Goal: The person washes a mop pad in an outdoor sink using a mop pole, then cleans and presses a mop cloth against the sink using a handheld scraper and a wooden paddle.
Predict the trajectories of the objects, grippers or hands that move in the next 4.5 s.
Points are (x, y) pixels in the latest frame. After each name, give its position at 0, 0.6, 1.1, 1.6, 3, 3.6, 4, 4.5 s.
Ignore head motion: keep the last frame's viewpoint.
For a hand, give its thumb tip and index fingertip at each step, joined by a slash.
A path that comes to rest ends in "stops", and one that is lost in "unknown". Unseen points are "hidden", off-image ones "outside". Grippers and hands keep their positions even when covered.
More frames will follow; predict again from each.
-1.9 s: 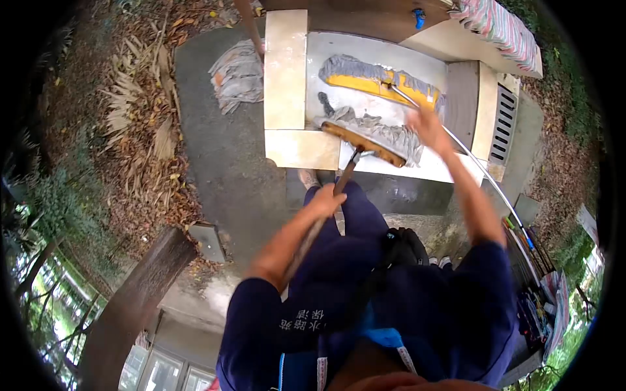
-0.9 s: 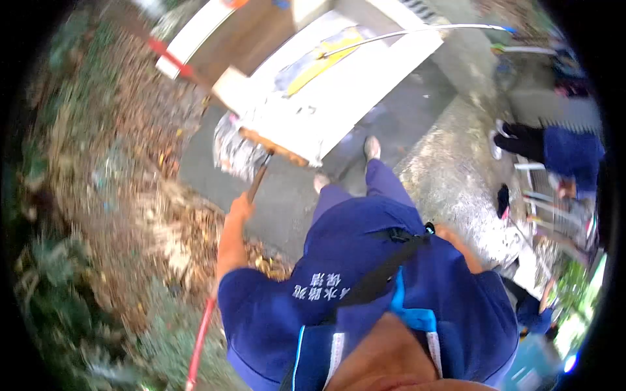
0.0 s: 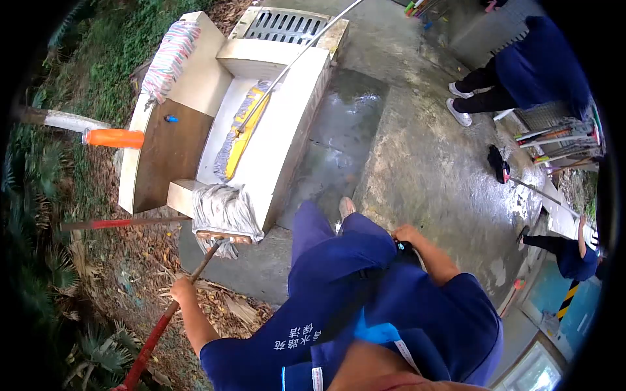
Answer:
white rag mop with wooden crossbar and red-banded wooden handle: (223, 237) (216, 208) (221, 186) (225, 185) (215, 184) (238, 190) (255, 195) (237, 227)
long brown wooden paddle: hidden (280, 42) (280, 42) (290, 44) (297, 25) (344, 74) (383, 128) (358, 181)
left hand: (192, 288)/(186, 286) (182, 258)/(174, 259) (202, 224)/(194, 230) (213, 220)/(206, 222) (194, 231)/(195, 234) unknown
right hand: (396, 237)/(394, 237) (369, 124)/(371, 129) (357, 66)/(359, 69) (334, 57)/(334, 56) (355, 39)/(355, 45) unknown

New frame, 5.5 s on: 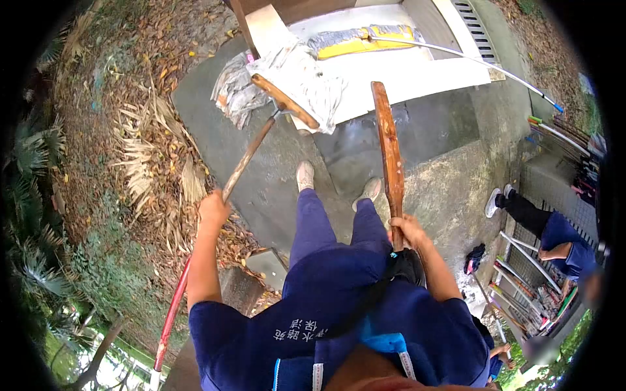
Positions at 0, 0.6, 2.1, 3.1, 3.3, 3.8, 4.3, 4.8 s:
white rag mop with wooden crossbar and red-banded wooden handle: (284, 103) (329, 98) (289, 119) (295, 121) (295, 120) (305, 126) (375, 115) (292, 112)
long brown wooden paddle: (389, 156) (418, 146) (354, 62) (332, 95) (340, 128) (418, 192) (432, 190) (455, 133)
left hand: (228, 204)/(220, 192) (249, 224)/(243, 215) (219, 203)/(218, 197) (231, 201)/(228, 193) (239, 203)/(232, 187) (247, 196)/(238, 190) (298, 211)/(288, 216) (255, 207)/(254, 210)
right hand: (393, 217)/(393, 221) (420, 210)/(422, 211) (385, 145)/(387, 145) (363, 154)/(366, 154) (377, 193)/(378, 192) (424, 249)/(424, 246) (425, 252)/(426, 252) (439, 225)/(439, 227)

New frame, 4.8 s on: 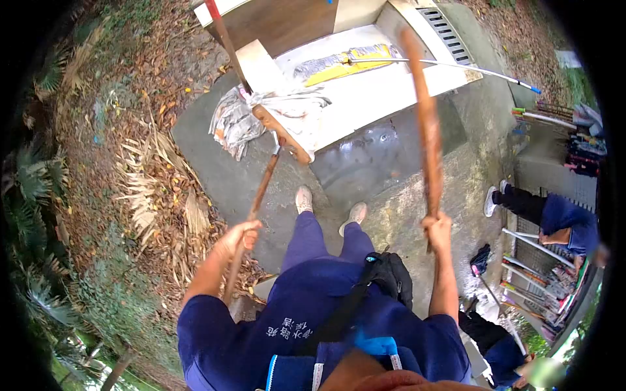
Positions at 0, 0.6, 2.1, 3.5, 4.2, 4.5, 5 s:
white rag mop with wooden crossbar and red-banded wooden handle: (282, 135) (283, 142) (291, 132) (288, 167) (338, 70) (304, 84) (282, 167)
long brown wooden paddle: (428, 132) (325, 136) (340, 106) (325, 141) (392, 111) (371, 111) (359, 101)
left hand: (256, 222)/(255, 226) (212, 211)/(212, 208) (249, 230)/(238, 226) (269, 249)/(261, 243) (271, 189)/(266, 185) (274, 225)/(276, 221) (272, 243)/(272, 247)
right hand: (428, 220)/(429, 222) (372, 182)/(373, 179) (377, 176)/(378, 173) (371, 193)/(371, 192) (395, 194)/(398, 194) (398, 190)/(400, 190) (389, 180)/(395, 178)

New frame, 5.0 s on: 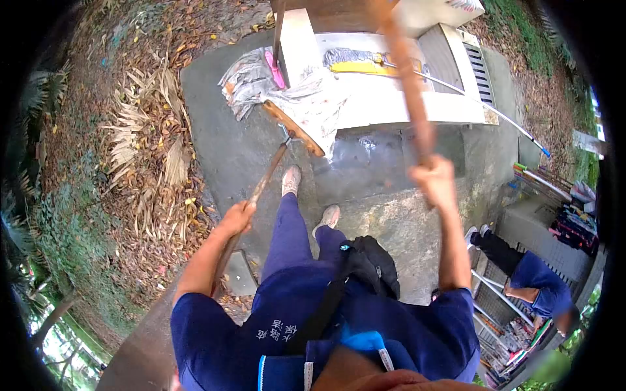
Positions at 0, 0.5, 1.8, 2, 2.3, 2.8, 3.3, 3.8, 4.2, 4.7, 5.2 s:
white rag mop with wooden crossbar and red-banded wooden handle: (293, 129) (296, 129) (294, 127) (298, 131) (295, 141) (300, 152) (301, 149) (307, 149) stops
long brown wooden paddle: (409, 83) (337, 129) (345, 99) (332, 117) (473, 66) (370, 102) (337, 120) (491, 118) (380, 109) (343, 118) (474, 65)
left hand: (257, 206)/(255, 211) (249, 207)/(240, 208) (272, 196)/(266, 198) (278, 216)/(273, 218) (282, 244)/(277, 245) (291, 227)/(286, 233) (295, 223)/(291, 229) (301, 218)/(297, 225) (304, 216)/(299, 223) stops
right hand: (413, 169)/(419, 169) (349, 186)/(352, 182) (354, 154)/(357, 148) (369, 176)/(371, 175) (423, 93)/(426, 98) (392, 176)/(395, 177) (365, 173)/(367, 170) (425, 112)/(429, 110) (398, 185)/(401, 185) (370, 175)/(371, 174) (413, 68)/(417, 76)

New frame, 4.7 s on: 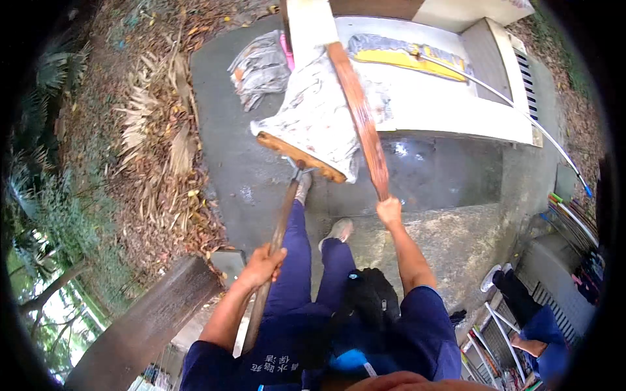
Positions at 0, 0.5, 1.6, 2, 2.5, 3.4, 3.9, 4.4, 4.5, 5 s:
white rag mop with wooden crossbar and red-banded wooden handle: (301, 158) (297, 162) (304, 155) (302, 151) (304, 146) (313, 151) (310, 146) (429, 61) (469, 14) (283, 159)
long brown wooden paddle: (362, 119) hidden hidden (374, 85) (335, 129) (396, 114) (363, 112) (519, 105) (588, 154) hidden
left hand: (286, 251)/(281, 258) (286, 250)/(281, 258) (272, 255)/(269, 256) (276, 236)/(274, 240) (280, 236)/(277, 240) (291, 236)/(286, 242) (288, 235)/(285, 239) (274, 279)/(269, 269) (256, 300)/(250, 279) (257, 245)/(255, 244)
right hand: (388, 199)/(390, 197) (480, 33)/(489, 52) (580, 97)/(580, 127) (408, 198)/(414, 195) (379, 200)/(380, 192) (408, 222)/(413, 221) (379, 197)/(379, 193) (464, 257)/(466, 252) (502, 269)/(503, 265) (533, 136)/(536, 150)

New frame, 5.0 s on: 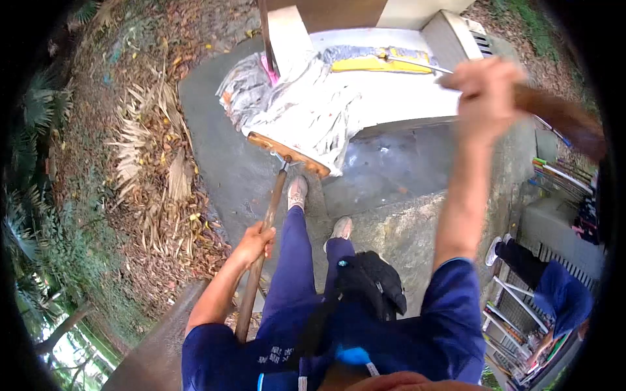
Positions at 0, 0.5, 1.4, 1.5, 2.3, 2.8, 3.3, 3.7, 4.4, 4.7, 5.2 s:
white rag mop with wooden crossbar and red-banded wooden handle: (289, 154) (288, 148) outside outside (306, 139) (303, 142) (305, 142) (307, 141) (412, 14) outside (271, 116)
long brown wooden paddle: (543, 106) (452, 46) (478, 105) (502, 106) (503, 134) (511, 67) (339, 138) (494, 65) (424, 129) (473, 70) (322, 135)
left hand: (275, 232)/(273, 233) (282, 219)/(279, 224) (335, 158)/(326, 146) (332, 165)/(326, 125) (275, 225)/(277, 218) (261, 236)/(253, 223) (258, 232)/(249, 220) (271, 220)/(262, 210) (327, 91)/(312, 88) (331, 37)/(314, 40) (239, 208)/(250, 215)
right hand: (462, 81)/(467, 89) (418, 136)/(426, 138) (439, 225)/(441, 225) (452, 222)/(454, 224) (410, 140)/(416, 132) (447, 111)/(455, 120) (390, 206)/(391, 202) (396, 72)/(407, 85) (396, 225)/(400, 227) (440, 177)/(446, 180) (355, 227)/(361, 227)

